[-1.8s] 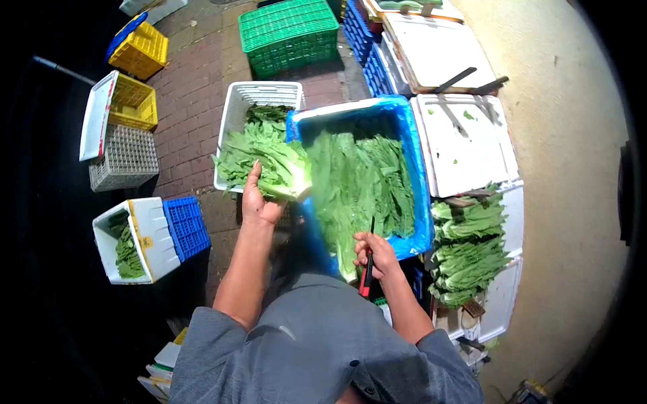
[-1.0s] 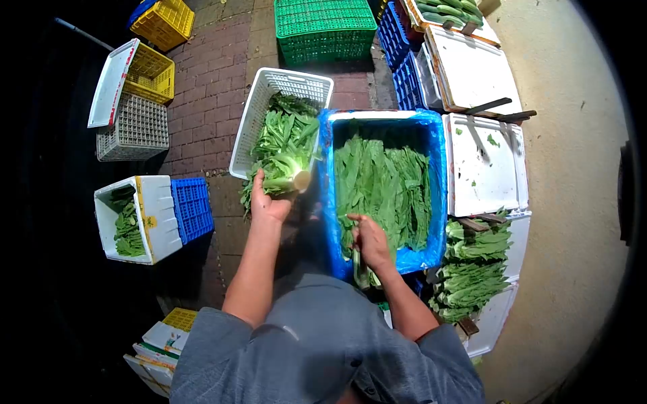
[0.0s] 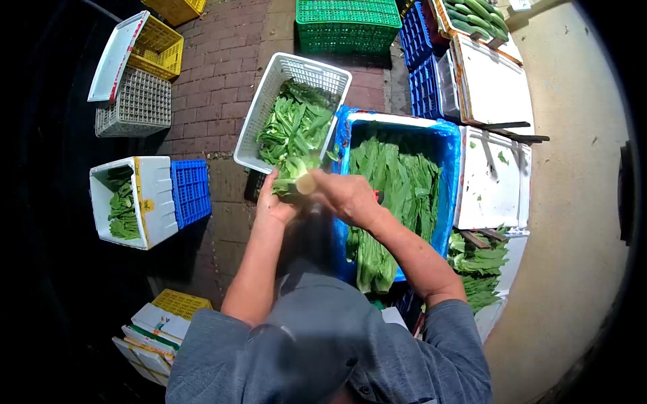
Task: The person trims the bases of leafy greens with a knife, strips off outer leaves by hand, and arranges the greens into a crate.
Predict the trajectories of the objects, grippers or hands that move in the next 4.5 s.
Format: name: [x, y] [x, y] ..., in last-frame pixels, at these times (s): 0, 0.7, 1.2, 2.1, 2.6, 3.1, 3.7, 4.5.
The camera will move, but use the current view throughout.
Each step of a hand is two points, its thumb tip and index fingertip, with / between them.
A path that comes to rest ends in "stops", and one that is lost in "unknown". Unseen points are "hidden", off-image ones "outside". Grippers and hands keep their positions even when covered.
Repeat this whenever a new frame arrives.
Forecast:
red-handled knife: [372, 195] hidden hidden [331, 193] hidden hidden [449, 301] [432, 315]
head of leafy lettuce: [292, 170] [276, 173] [255, 169] [214, 180] [304, 161] [496, 256] [477, 274] [472, 277]
round lettuce stem end: [305, 185] [308, 148] [297, 138] hidden hidden hidden hidden hidden
left hand: [274, 166]/[292, 162] [252, 173]/[268, 166] [238, 176]/[254, 162] [200, 202]/[212, 175] [298, 201]/[305, 190] [477, 307]/[477, 290] [415, 272]/[408, 255] [365, 261]/[354, 257]
right hand: [315, 197]/[314, 174] [320, 160]/[315, 143] [299, 144]/[302, 170] [317, 153]/[318, 158] [332, 202]/[337, 191] [460, 295]/[464, 284] [474, 284]/[468, 290] [450, 292]/[443, 297]

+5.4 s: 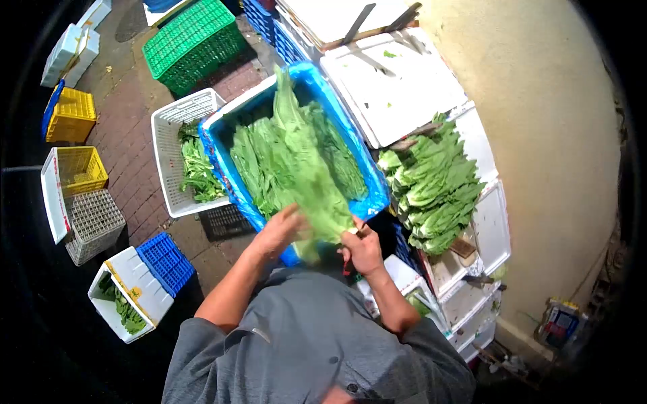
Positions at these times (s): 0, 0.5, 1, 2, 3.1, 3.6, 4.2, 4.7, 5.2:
red-handled knife: [348, 262] [248, 233] [237, 222] hidden hidden hidden hidden hidden [367, 257]
head of leafy lettuce: [309, 167] [200, 175] [198, 185] [189, 198] [184, 200] [178, 206] [195, 212] [160, 204] [387, 155]
left hand: [298, 213]/[302, 206] [182, 185]/[200, 177] [176, 191]/[189, 184] [161, 203]/[170, 193] [156, 211]/[166, 200] [152, 217]/[162, 210] [171, 225]/[180, 218] [162, 229]/[179, 203] [389, 211]/[392, 187]
right hand: [342, 232]/[343, 216] [207, 200]/[212, 197] [204, 193]/[210, 196] [171, 211]/[166, 193] [171, 207]/[166, 196] [154, 192]/[168, 194] [156, 171]/[159, 171] [205, 185]/[211, 180] [377, 222]/[376, 217]

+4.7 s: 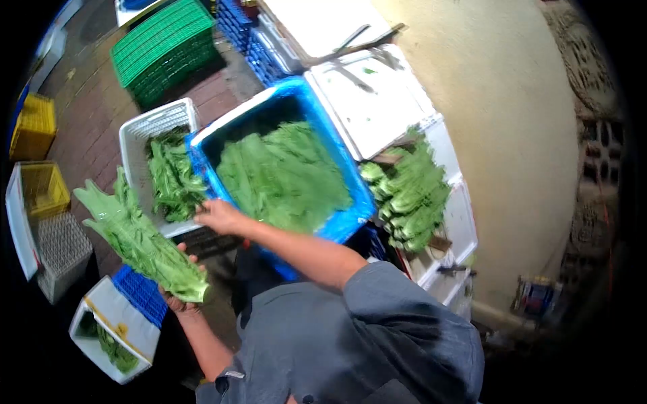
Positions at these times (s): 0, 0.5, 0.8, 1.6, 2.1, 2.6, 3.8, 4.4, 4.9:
red-handled knife: hidden [374, 275] [413, 242] hidden hidden [399, 210] [344, 281] hidden hidden
head of leafy lettuce: [144, 242] [381, 175] [417, 177] [399, 160] stops
head of leafy lettuce: [279, 224] [279, 224] [279, 224] [279, 224] [279, 224] [279, 224] [295, 231] [179, 224] [168, 236]
dark wooden divider: [389, 157] hidden hidden [405, 167] [410, 163] [406, 163] [399, 155] stops
left hand: [163, 281]/[172, 244] [408, 239]/[403, 214] [446, 209]/[436, 187] [407, 167]/[408, 161] [417, 167]/[413, 154] [397, 180]/[384, 168] [300, 267]/[297, 267] [161, 259]/[176, 236] [149, 263]/[162, 242]
right hand: [199, 220]/[202, 212] [381, 242]/[377, 237] [427, 219]/[425, 215] [404, 179]/[401, 182] [395, 175]/[394, 178] [404, 173]/[414, 169] [335, 285]/[332, 266] [244, 297]/[237, 265] [197, 303]/[188, 264]

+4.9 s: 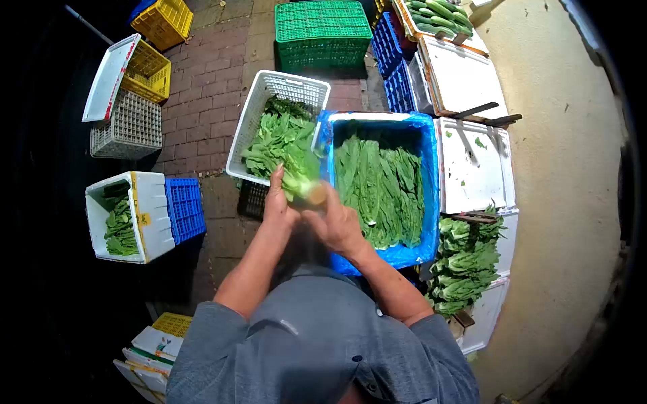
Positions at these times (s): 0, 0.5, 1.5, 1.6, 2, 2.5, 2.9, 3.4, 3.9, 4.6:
red-handled knife: hidden hidden hidden hidden hidden hidden [394, 223] [398, 279] [398, 313] [404, 296]
head of leafy lettuce: [285, 167] [261, 169] [229, 161] [242, 166] [275, 180] [283, 195] [356, 171] [503, 249] [480, 242] [470, 247]
left hand: [280, 164]/[298, 160] [251, 166]/[268, 160] [221, 173]/[236, 164] [227, 177]/[243, 168] [260, 204]/[276, 189] [260, 212]/[278, 200] [355, 213]/[360, 195] [501, 274]/[499, 261] [472, 261]/[487, 240] [386, 255]/[382, 247]
right hand: [306, 214]/[324, 181] [295, 202]/[292, 179] [279, 165]/[279, 174] [287, 175]/[287, 178] [299, 144]/[303, 142] [309, 129]/[314, 131] [388, 222]/[386, 226] [420, 288]/[414, 290] [412, 293]/[406, 292] [408, 280]/[404, 280]

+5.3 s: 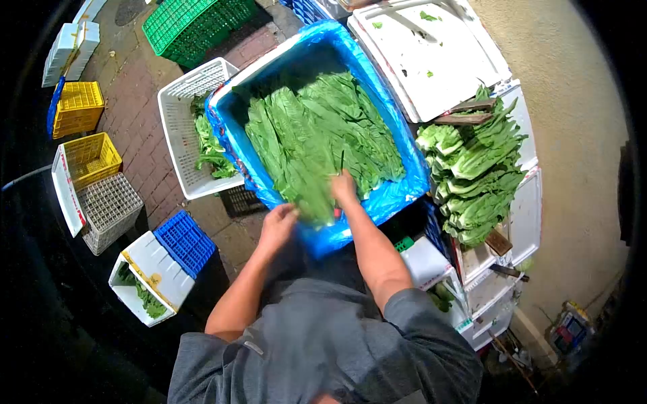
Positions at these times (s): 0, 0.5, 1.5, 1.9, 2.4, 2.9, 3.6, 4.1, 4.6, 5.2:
red-handled knife: [340, 190] hidden hidden [197, 231] hidden hidden [278, 186] hidden hidden hidden
head of leafy lettuce: [306, 167] [303, 167] [180, 159] [170, 186] [160, 194] [148, 219] [221, 146] [549, 164] [547, 110] [532, 105]
left hand: [296, 213]/[294, 208] [282, 213]/[282, 209] [178, 179]/[194, 160] [160, 196]/[178, 179] [153, 203]/[165, 189] [139, 223]/[149, 211] [242, 233]/[252, 207] [510, 206]/[500, 152] [329, 195]/[320, 190] [300, 224]/[287, 214]
right hand: [334, 176]/[336, 176] [327, 180]/[335, 177] [250, 229]/[256, 188] [187, 244]/[181, 197] [175, 232]/[165, 207] [176, 202]/[179, 187] [255, 200]/[262, 180] [527, 183]/[524, 171] [528, 111]/[527, 115] [517, 107]/[514, 112]

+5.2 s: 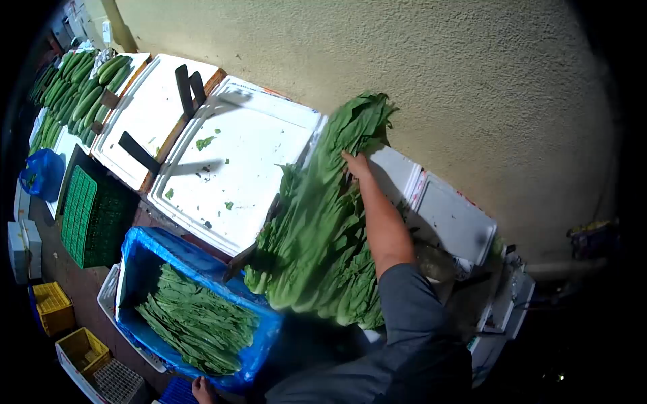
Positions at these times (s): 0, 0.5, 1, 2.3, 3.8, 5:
red-handled knife: hidden [417, 172] [266, 343] hidden hidden [137, 386]
head of leafy lettuce: [354, 129] [344, 147] stops
head of leafy lettuce: hidden [211, 306] [211, 306] [203, 316] [140, 386] [133, 390]
left hand: [208, 381]/[199, 375] [220, 370]/[220, 369] [219, 374]/[218, 370] [222, 349]/[230, 344] [140, 401]/[136, 390] outside/[128, 395]
right hand: [342, 148]/[348, 151] [418, 149]/[417, 146] [236, 328]/[243, 317] [224, 334]/[230, 323] outside/[118, 398] [115, 381]/[116, 371]

